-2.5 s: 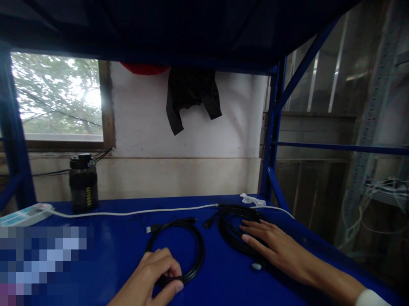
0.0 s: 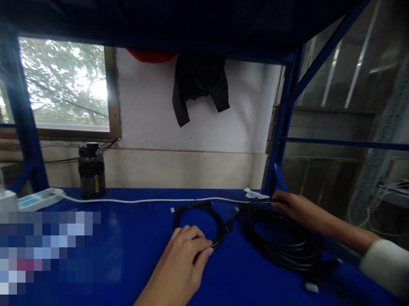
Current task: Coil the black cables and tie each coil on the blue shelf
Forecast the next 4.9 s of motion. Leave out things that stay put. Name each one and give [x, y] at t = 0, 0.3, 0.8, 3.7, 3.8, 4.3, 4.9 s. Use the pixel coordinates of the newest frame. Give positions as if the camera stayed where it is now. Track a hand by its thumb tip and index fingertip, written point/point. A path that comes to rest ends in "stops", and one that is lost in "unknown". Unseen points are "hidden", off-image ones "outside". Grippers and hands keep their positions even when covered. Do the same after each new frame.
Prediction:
coiled black cable: [278, 225] [281, 217] [285, 188] hidden hidden hidden [185, 240]
left hand: [209, 248]/[218, 253] [209, 254]/[218, 258] [205, 253]/[213, 260] [191, 212]/[208, 262] [188, 211]/[209, 249] [178, 209]/[192, 215] [175, 195]/[172, 214]
right hand: [273, 203]/[275, 209] [273, 193]/[274, 200] [283, 159]/[285, 171] [233, 229]/[249, 257] [230, 227]/[249, 255] [228, 202]/[244, 247] [183, 190]/[193, 205]

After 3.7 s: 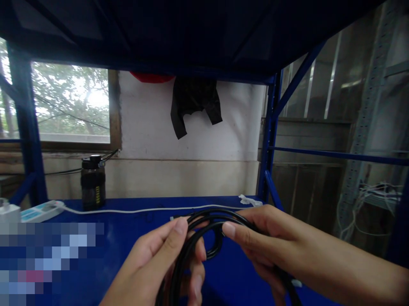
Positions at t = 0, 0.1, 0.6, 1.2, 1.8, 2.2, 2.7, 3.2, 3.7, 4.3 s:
coiled black cable: [225, 259] [223, 260] [219, 260] [185, 243] [185, 241] [190, 231] [188, 233] stops
left hand: [190, 217]/[204, 256] [188, 216]/[205, 247] [180, 214]/[191, 220] [175, 203]/[173, 220] [164, 200]/[165, 201] [159, 209]/[160, 209] [169, 204]/[170, 206] stops
right hand: [222, 229]/[237, 252] [220, 227]/[237, 250] [218, 207]/[232, 243] [183, 199]/[191, 212] [178, 205]/[184, 221] [187, 195]/[188, 210] [187, 197]/[187, 212] stops

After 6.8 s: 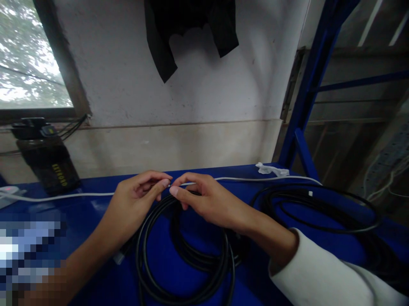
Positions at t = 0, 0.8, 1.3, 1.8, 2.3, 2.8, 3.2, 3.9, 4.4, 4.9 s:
black twist tie: [169, 184] [172, 186] [174, 188] [175, 189] [175, 190] hidden hidden hidden [172, 192] [171, 189]
left hand: [170, 182]/[171, 182] [174, 186]/[172, 193] [175, 185]/[171, 194] [176, 187]/[177, 194] [178, 188]/[177, 202] [179, 191]/[178, 203] [179, 190]/[175, 203] [174, 188]/[178, 187] [180, 192]/[182, 189] [178, 186]/[177, 187]
right hand: [169, 190]/[172, 196] [168, 188]/[177, 201] [169, 195]/[178, 202] [170, 199]/[178, 203] [169, 201]/[179, 203] [168, 205]/[178, 203] [166, 206]/[178, 202] [166, 202]/[177, 201] [165, 207]/[177, 204] [165, 205]/[176, 205]

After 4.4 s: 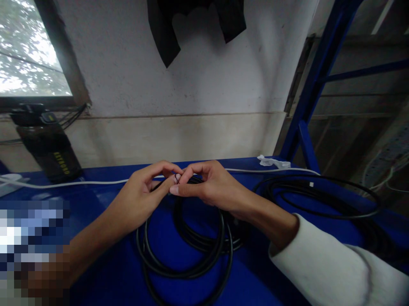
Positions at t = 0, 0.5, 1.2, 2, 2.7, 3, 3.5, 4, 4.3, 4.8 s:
left hand: [184, 178]/[186, 176] [182, 173]/[180, 174] [184, 175]/[182, 184] [185, 177]/[177, 196] [187, 185]/[179, 197] [184, 188]/[180, 197] [183, 182]/[184, 190] [183, 180]/[182, 184] [183, 184]/[182, 179] [183, 183]/[175, 176]
right hand: [169, 192]/[181, 190] [169, 190]/[180, 191] [168, 194]/[179, 195] [172, 194]/[187, 190] [174, 190]/[175, 184] [172, 191]/[174, 185] [175, 191]/[175, 185] [176, 183]/[173, 180] [177, 182]/[173, 176] [175, 178]/[173, 183]

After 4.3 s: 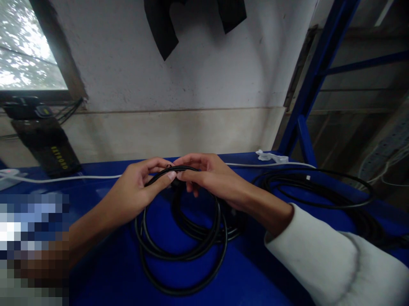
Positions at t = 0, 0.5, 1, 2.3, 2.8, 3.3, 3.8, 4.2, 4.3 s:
left hand: [180, 176]/[180, 172] [181, 175]/[173, 169] [180, 177]/[172, 168] [182, 182]/[171, 172] [183, 182]/[173, 172] [182, 177]/[174, 172] [182, 176]/[179, 168] stops
right hand: [175, 175]/[171, 169] [173, 171]/[171, 176] [173, 171]/[169, 175] [177, 172]/[167, 173] [175, 171]/[177, 178] [179, 164]/[182, 175] [184, 174]/[181, 169] [182, 186]/[175, 178] [181, 184]/[175, 178]

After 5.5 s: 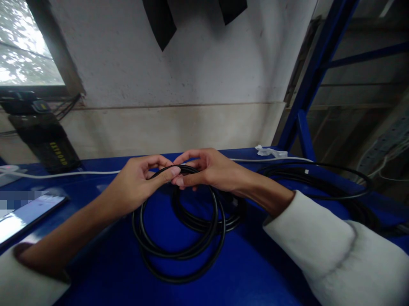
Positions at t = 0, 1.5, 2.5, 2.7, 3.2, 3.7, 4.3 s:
coiled black cable: [178, 218] [179, 221] [175, 226] stops
left hand: [183, 172]/[179, 177] [180, 177]/[181, 173] [176, 170]/[177, 171] [178, 169]/[177, 169] [184, 174]/[176, 168] [184, 179]/[173, 167] [186, 180]/[181, 174]
right hand: [176, 183]/[172, 168] [177, 177]/[182, 176] [171, 181]/[178, 180] [170, 180]/[177, 178] [173, 178]/[177, 176] [171, 173]/[181, 172] [173, 173]/[178, 171]

